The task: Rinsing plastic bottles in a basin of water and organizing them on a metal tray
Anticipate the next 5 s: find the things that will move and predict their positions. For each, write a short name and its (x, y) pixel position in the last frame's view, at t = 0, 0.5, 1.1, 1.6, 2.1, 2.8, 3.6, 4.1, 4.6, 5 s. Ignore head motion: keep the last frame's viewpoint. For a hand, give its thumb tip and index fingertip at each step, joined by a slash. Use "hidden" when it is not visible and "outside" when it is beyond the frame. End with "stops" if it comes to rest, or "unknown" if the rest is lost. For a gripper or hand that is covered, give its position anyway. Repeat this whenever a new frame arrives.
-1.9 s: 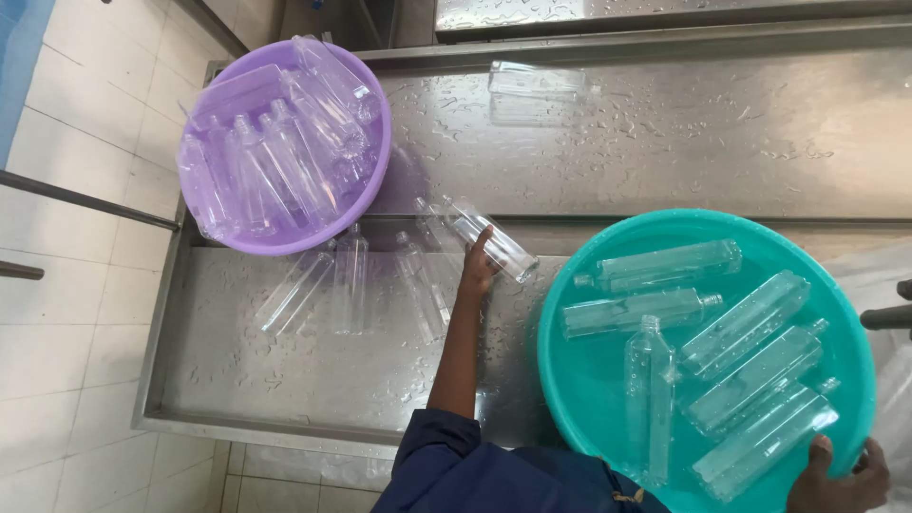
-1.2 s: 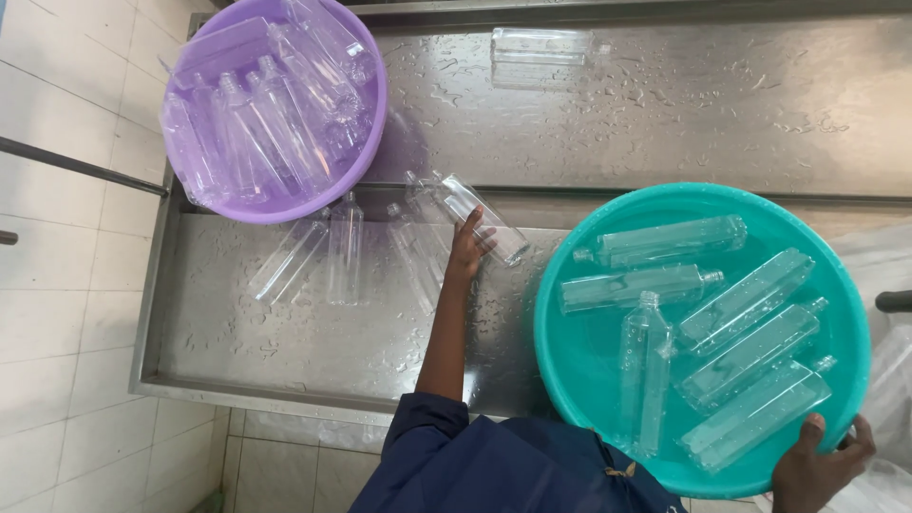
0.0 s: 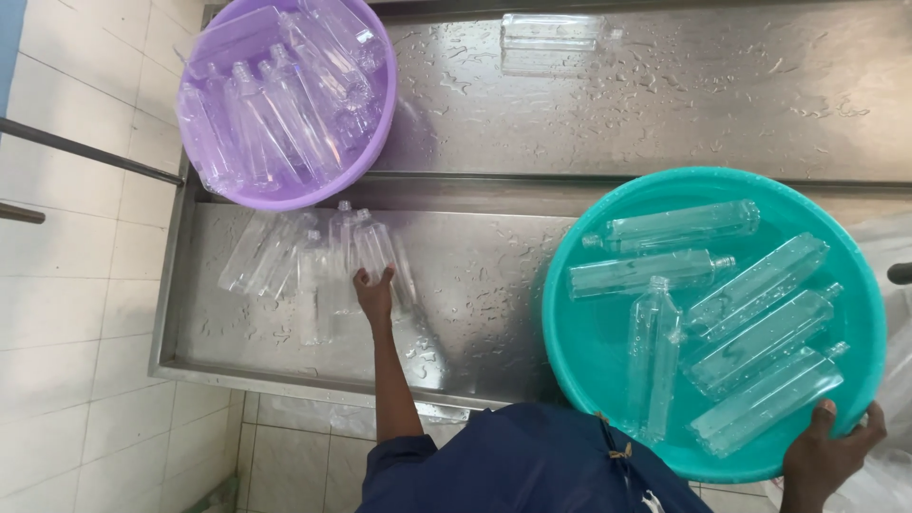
teal plastic basin: (714, 323) (714, 323) (711, 332) (714, 340) (713, 333) (711, 329) (726, 353) stops
clear plastic bottle: (768, 400) (768, 400) (768, 400) (768, 400) (768, 400) (768, 400) (768, 400) (765, 400) (776, 388) (729, 381)
left hand: (390, 265)/(362, 269) (435, 263)/(403, 249) (571, 295)/(537, 261) (577, 300)/(538, 268) (573, 290)/(547, 258) (567, 293)/(546, 265) (678, 365)/(613, 317) (673, 362)/(619, 320) (658, 352)/(624, 322) (635, 332)/(623, 323)
right hand: (831, 402)/(872, 404) (831, 404)/(874, 406) (827, 407)/(868, 407) (825, 413)/(911, 433) (821, 409)/(882, 410) (801, 416)/(872, 406) (781, 427)/(835, 401) (753, 402)/(820, 386) (775, 376)/(836, 373) (762, 360)/(747, 345)

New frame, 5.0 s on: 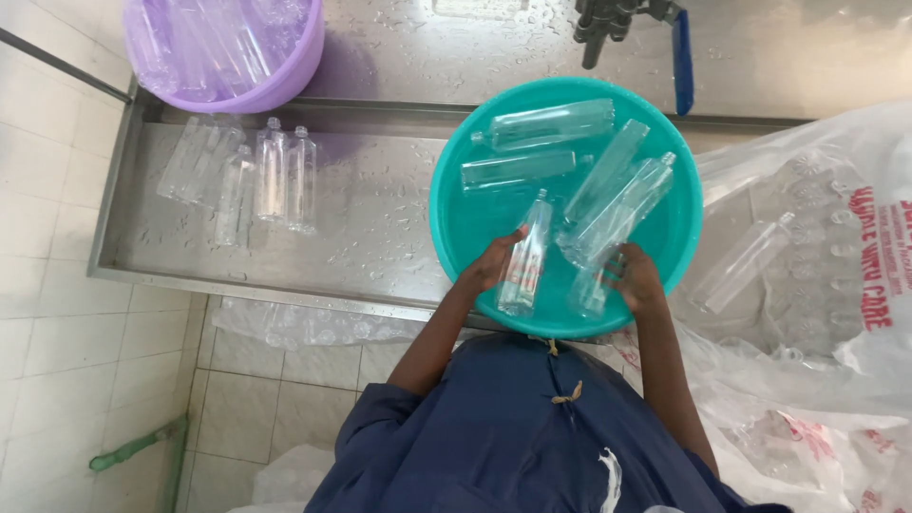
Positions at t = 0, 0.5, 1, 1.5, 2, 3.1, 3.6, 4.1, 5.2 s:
clear plastic bottle: (526, 256) (531, 251) (537, 250) (536, 250) (540, 229) stops
clear plastic bottle: (601, 271) (593, 254) (583, 249) (567, 246) (573, 231) stops
left hand: (521, 224)/(521, 227) (540, 225)/(518, 222) (545, 220)/(530, 221) (560, 216)/(522, 210) (561, 210)/(529, 201) (552, 220)/(535, 201) (552, 218)/(532, 197) (553, 216)/(517, 180) (546, 219)/(535, 196)
right hand: (620, 243)/(617, 239) (610, 228)/(632, 201) (584, 218)/(597, 193) (570, 223)/(570, 210) (567, 218)/(562, 213) (557, 232)/(553, 217) (561, 228)/(558, 213) (574, 225)/(583, 216) (575, 222)/(582, 217)

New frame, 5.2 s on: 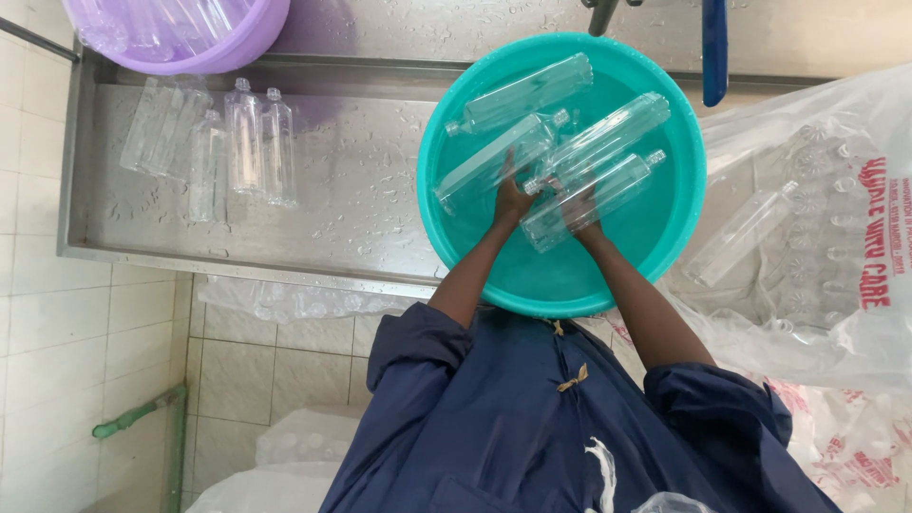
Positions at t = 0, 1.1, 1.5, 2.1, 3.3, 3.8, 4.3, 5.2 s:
clear plastic bottle: (533, 192) (533, 194) (533, 196) (534, 196) (537, 196) (538, 200) (535, 227) (504, 277)
clear plastic bottle: (567, 197) (567, 198) (567, 198) (568, 199) (574, 198) (575, 199) (574, 228) (560, 281)
left hand: (544, 185)/(532, 159) (549, 180)/(511, 141) (551, 184)/(516, 145) (552, 182)/(526, 151) (563, 183)/(531, 165) (550, 181)/(524, 164) (525, 198)/(538, 181) (513, 254)/(496, 241)
right hand: (573, 187)/(581, 181) (575, 184)/(585, 181) (574, 183)/(585, 180) (573, 182)/(587, 180) (578, 183)/(600, 182) (568, 179)/(575, 188) (575, 191)/(577, 197) (577, 283)/(572, 254)

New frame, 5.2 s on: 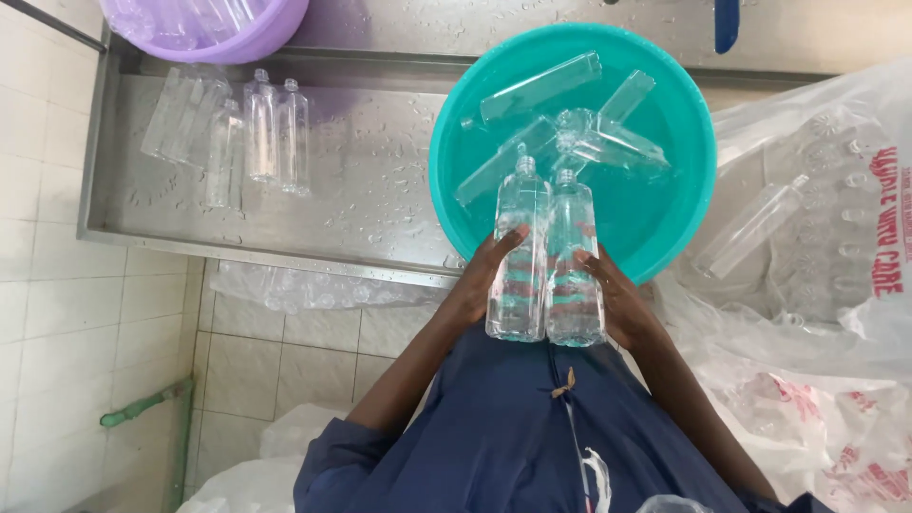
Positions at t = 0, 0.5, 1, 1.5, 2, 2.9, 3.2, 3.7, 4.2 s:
clear plastic bottle: (519, 254) (535, 267) (543, 256) (535, 247) (527, 267) (527, 288) (538, 261) (541, 239) (534, 260)
clear plastic bottle: (573, 261) (597, 274) (600, 260) (591, 252) (582, 271) (592, 293) (600, 265) (604, 244) (601, 262)
left hand: (529, 227)/(510, 222) (541, 241)/(525, 219) (546, 225)/(555, 221) (531, 232)/(548, 231) (529, 235)/(555, 245) (527, 260)/(541, 232) (538, 224)/(562, 217) (543, 209)/(572, 206) (538, 226)/(569, 235)
right hand: (589, 261)/(585, 236) (605, 259)/(615, 228) (594, 294)/(600, 250) (604, 262)/(606, 250) (600, 264)/(588, 268) (614, 322)/(604, 304) (613, 260)/(606, 257) (619, 248)/(618, 237) (613, 258)/(617, 252)

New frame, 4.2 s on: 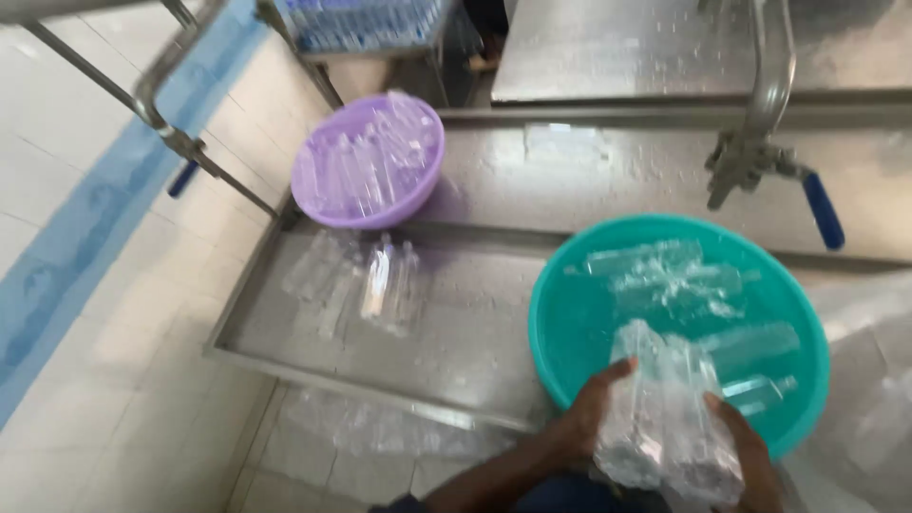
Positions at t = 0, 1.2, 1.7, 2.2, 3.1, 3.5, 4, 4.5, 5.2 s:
clear plastic bottle: (634, 405) (600, 417) (599, 412) (580, 408) (537, 391) (501, 371) (436, 309) (419, 291) (391, 285)
clear plastic bottle: (695, 419) (688, 426) (709, 438) (687, 429) (590, 407) (559, 377) (469, 311) (447, 303) (420, 287)
left hand: (639, 369)/(669, 382) (591, 378)/(630, 390) (575, 363)/(635, 388) (553, 366)/(631, 394) (512, 361)/(580, 360) (478, 346)/(541, 336) (413, 300)/(449, 289) (462, 304)/(434, 283) (463, 289)/(430, 266)
right hand: (710, 415)/(711, 409) (722, 412)/(663, 401) (747, 423)/(681, 410) (717, 402)/(664, 399) (596, 370)/(620, 359) (637, 377)/(640, 363) (727, 436)/(712, 430) (733, 442)/(712, 435) (707, 423)/(706, 426)

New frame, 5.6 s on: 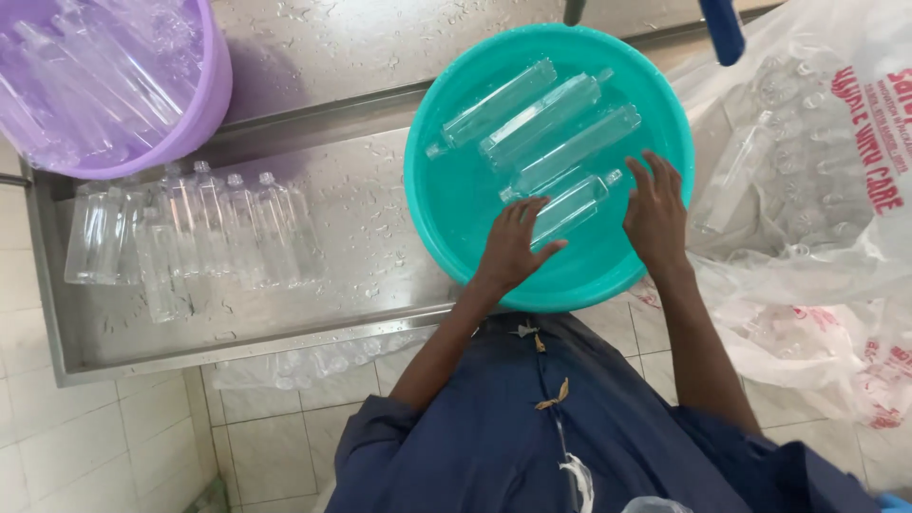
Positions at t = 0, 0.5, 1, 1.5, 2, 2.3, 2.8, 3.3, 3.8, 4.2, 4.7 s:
clear plastic bottle: (560, 211) (552, 225) (552, 209) (559, 225) (538, 197) (529, 181) (523, 186) (514, 182) stops
clear plastic bottle: (573, 151) (587, 155) (601, 203) (582, 197) (566, 184) (558, 180) (555, 174) (547, 175) stops
left hand: (560, 244)/(545, 198) (547, 250)/(530, 201) (555, 220)/(503, 194) (555, 212)/(531, 210) (548, 188)/(515, 182) (540, 182)/(500, 174) (539, 182)/(493, 173) stops
right hand: (631, 193)/(626, 162) (615, 195)/(630, 146) (586, 221)/(612, 180) (567, 191)/(598, 176) (544, 183)/(583, 165) (540, 187)/(575, 161) (532, 191)/(558, 160) (529, 193)/(553, 152) (524, 194)/(560, 148) stops

